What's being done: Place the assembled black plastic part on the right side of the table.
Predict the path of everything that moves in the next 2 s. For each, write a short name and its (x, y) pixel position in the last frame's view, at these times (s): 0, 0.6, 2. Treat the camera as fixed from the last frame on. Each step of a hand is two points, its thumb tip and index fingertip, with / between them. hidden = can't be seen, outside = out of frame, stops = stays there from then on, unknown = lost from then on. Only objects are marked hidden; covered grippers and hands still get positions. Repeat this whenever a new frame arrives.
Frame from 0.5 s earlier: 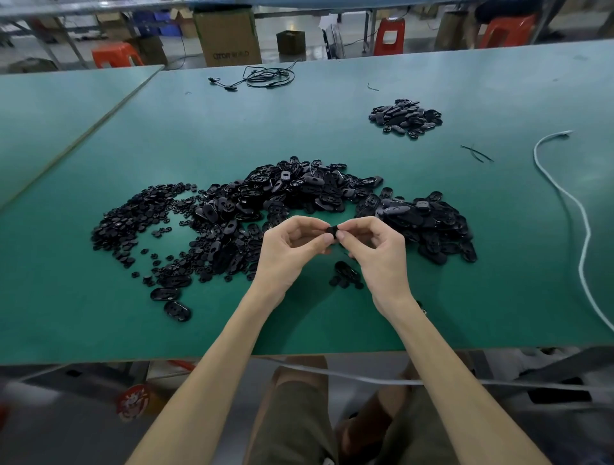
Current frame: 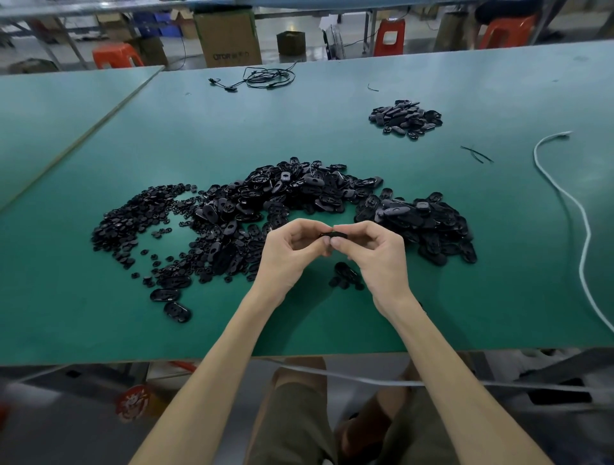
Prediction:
small black oval plastic part: (334, 235) (322, 240) (407, 201)
left hand: (327, 241)/(327, 234) (324, 245)/(324, 237) (393, 196)/(400, 193)

